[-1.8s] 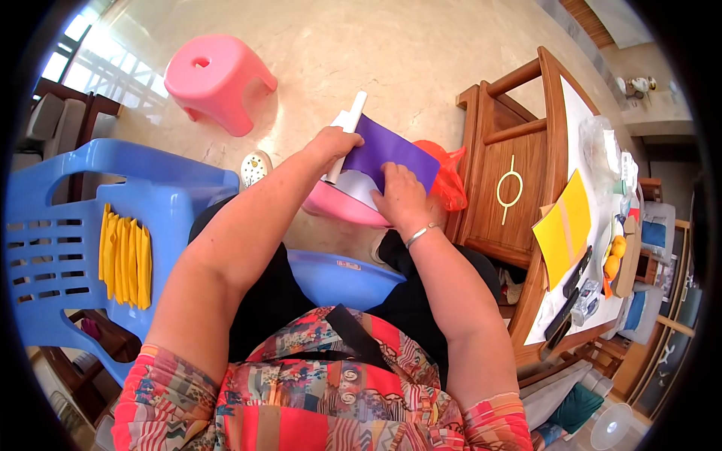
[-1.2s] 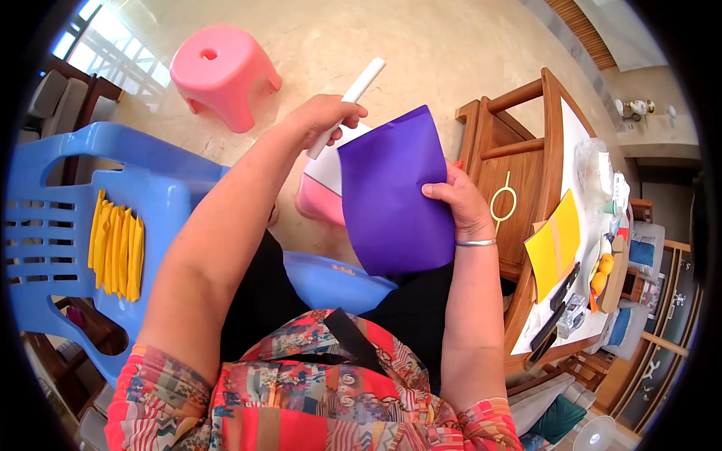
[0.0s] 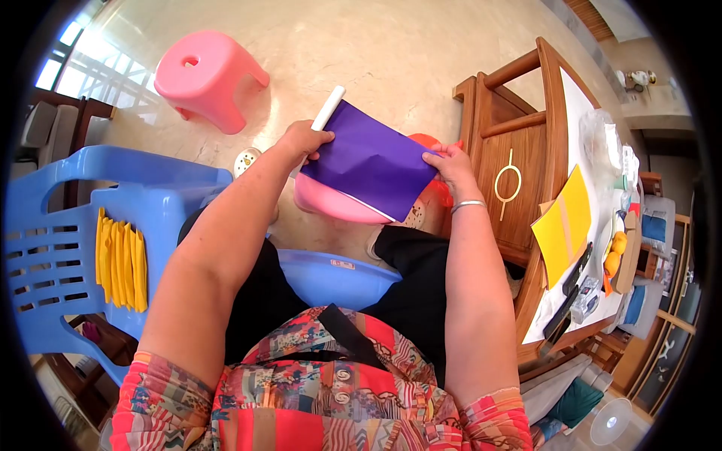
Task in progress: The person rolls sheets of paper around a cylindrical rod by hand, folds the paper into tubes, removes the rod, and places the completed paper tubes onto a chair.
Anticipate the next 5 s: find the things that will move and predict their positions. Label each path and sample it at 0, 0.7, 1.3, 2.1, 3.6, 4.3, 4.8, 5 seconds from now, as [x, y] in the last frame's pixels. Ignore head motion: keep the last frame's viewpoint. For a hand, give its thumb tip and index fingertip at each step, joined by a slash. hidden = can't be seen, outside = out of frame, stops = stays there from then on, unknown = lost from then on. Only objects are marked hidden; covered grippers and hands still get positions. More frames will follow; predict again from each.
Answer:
white cylindrical rod: [319, 123] [324, 93] [352, 112] [314, 97] [317, 116] [344, 176] [346, 175] [340, 169]
left hand: [335, 137]/[327, 137] [339, 106]/[327, 110] [365, 133]/[353, 134] [322, 113]/[312, 113] [317, 133]/[310, 126] [331, 174]/[345, 171] [330, 167]/[345, 160] [298, 147]/[316, 137]
right hand: [422, 154]/[428, 150] [370, 176]/[375, 176] [562, 311]/[562, 314] [576, 296]/[572, 294] [352, 201]/[355, 201] [363, 196]/[365, 195] [366, 194]/[367, 194] [370, 188]/[372, 189]

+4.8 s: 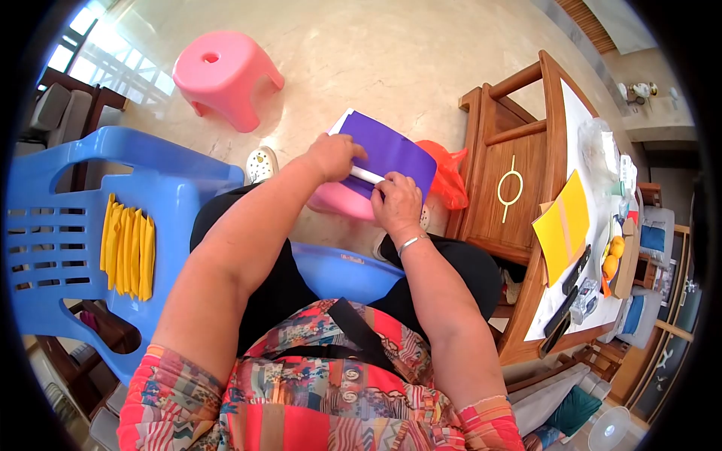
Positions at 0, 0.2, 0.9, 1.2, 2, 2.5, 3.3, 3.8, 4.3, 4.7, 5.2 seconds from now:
purple paper sheet: [384, 154] [374, 159] [371, 164] [373, 163] [380, 164] [380, 167] [376, 163] stops
left hand: [345, 164]/[360, 159] [316, 144]/[333, 136] [332, 154]/[333, 149] [329, 152]/[333, 151] [347, 172]/[354, 164] [341, 172]/[349, 164] [340, 174]/[349, 162] [344, 166]/[345, 163] [349, 172]/[353, 168] [351, 168]/[354, 165] [345, 172]/[351, 162]
right hand: [378, 191]/[379, 191] [382, 185]/[384, 187] [385, 173]/[388, 170] [393, 172]/[396, 172] [408, 167]/[411, 165] [412, 199]/[412, 185] [384, 183]/[386, 173] [391, 178]/[391, 175] [393, 179]/[393, 176] [383, 175]/[384, 167] [380, 187]/[383, 178]

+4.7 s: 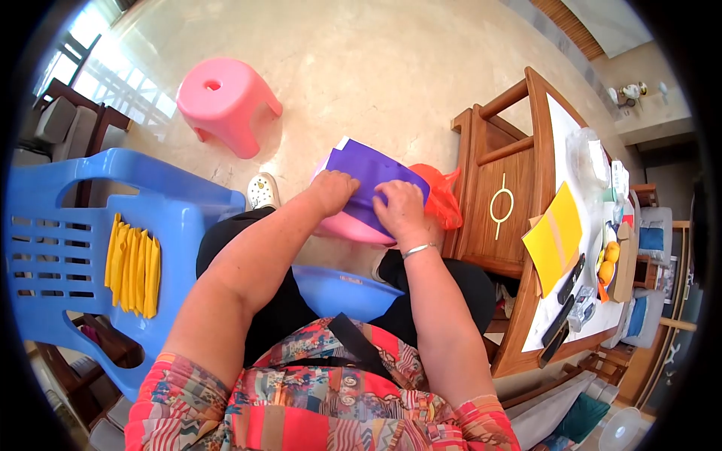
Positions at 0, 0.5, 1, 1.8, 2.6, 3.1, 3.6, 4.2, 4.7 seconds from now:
purple paper sheet: [370, 183] [369, 184] [371, 186] [369, 188] [380, 191] [379, 184] [380, 179] [383, 157] [390, 159]
left hand: [347, 194]/[350, 191] [342, 197]/[348, 188] [340, 199]/[343, 189] [341, 191]/[342, 181] [363, 167]/[362, 161] [362, 149]/[357, 146] [358, 173]/[356, 163] [341, 144]/[337, 135] [344, 144]/[342, 136]
right hand: [378, 199]/[378, 192] [376, 211]/[378, 202] [380, 216]/[383, 204] [381, 201]/[387, 194] [399, 188]/[403, 178] [393, 188]/[398, 179] [402, 201]/[406, 182] [465, 172]/[463, 157] [456, 172]/[458, 174]

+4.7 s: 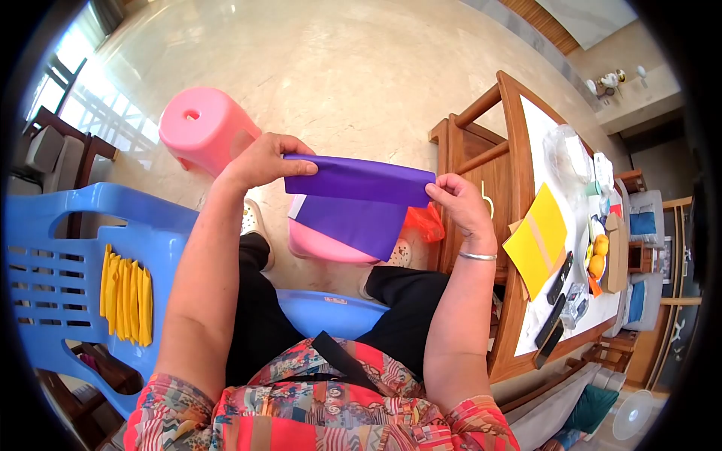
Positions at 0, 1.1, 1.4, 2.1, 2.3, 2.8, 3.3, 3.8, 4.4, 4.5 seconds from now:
white cylindrical rod: hidden [310, 172] [307, 164] [322, 160] [329, 154] [291, 141] [350, 204] [349, 217] stops
purple paper sheet: [360, 180] [348, 194] [348, 192] [355, 199] [362, 206] [369, 206] [422, 183] [408, 174] [370, 179] [366, 183]
left hand: [313, 170]/[312, 162] [330, 192]/[327, 181] [331, 179]/[318, 182] [328, 138]/[332, 156] [329, 144]/[336, 154] [246, 94]/[255, 114] [314, 168]/[315, 187] [313, 191]/[304, 192] [345, 173]/[340, 144] [345, 172]/[338, 147]
right hand: [428, 187]/[430, 188] [351, 219]/[360, 203] [351, 211]/[362, 196] [344, 209]/[352, 203] [344, 209]/[349, 208] [359, 220]/[365, 213] [403, 173]/[409, 173] [384, 175]/[391, 175] [357, 193]/[362, 189] [354, 197]/[360, 192]

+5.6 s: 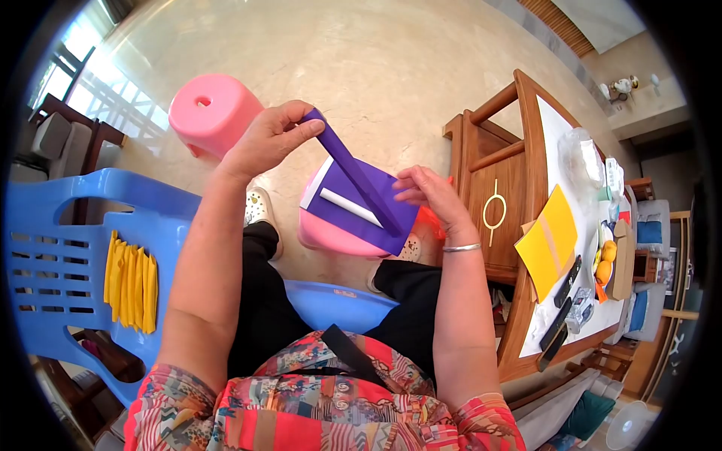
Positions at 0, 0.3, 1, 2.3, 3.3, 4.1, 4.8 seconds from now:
purple paper sheet: [353, 171] [356, 162] [436, 176] [398, 208] [390, 214] [392, 176] [393, 178]
left hand: [320, 125]/[320, 127] [312, 114]/[313, 119] [370, 175]/[372, 185] [357, 210]/[363, 181] [352, 225]/[346, 217] [342, 139]/[340, 110] [362, 178]/[375, 160]
right hand: [410, 172]/[400, 179] [404, 163]/[369, 188] [441, 155]/[444, 151] [375, 200]/[375, 195] [363, 213]/[364, 205] [371, 175]/[380, 176] [379, 184]/[385, 171]

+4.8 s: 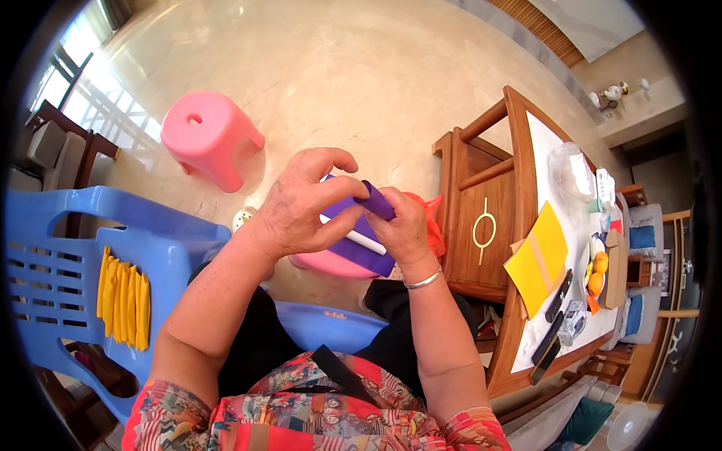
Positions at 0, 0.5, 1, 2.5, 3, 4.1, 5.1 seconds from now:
purple paper sheet: [380, 205] [380, 204] [377, 204] [356, 217] [391, 201] [355, 181] [428, 201]
left hand: [349, 207]/[361, 190] [351, 201]/[351, 185] [353, 205]/[353, 190] [345, 195]/[339, 191] [368, 210]/[382, 192] [317, 148]/[312, 149] [357, 205]/[359, 210]
right hand: [366, 209]/[372, 196] [363, 209]/[369, 198] [363, 210]/[368, 200] [341, 238]/[341, 235] [359, 209]/[361, 203] [368, 211]/[371, 205] [420, 181]/[422, 178]

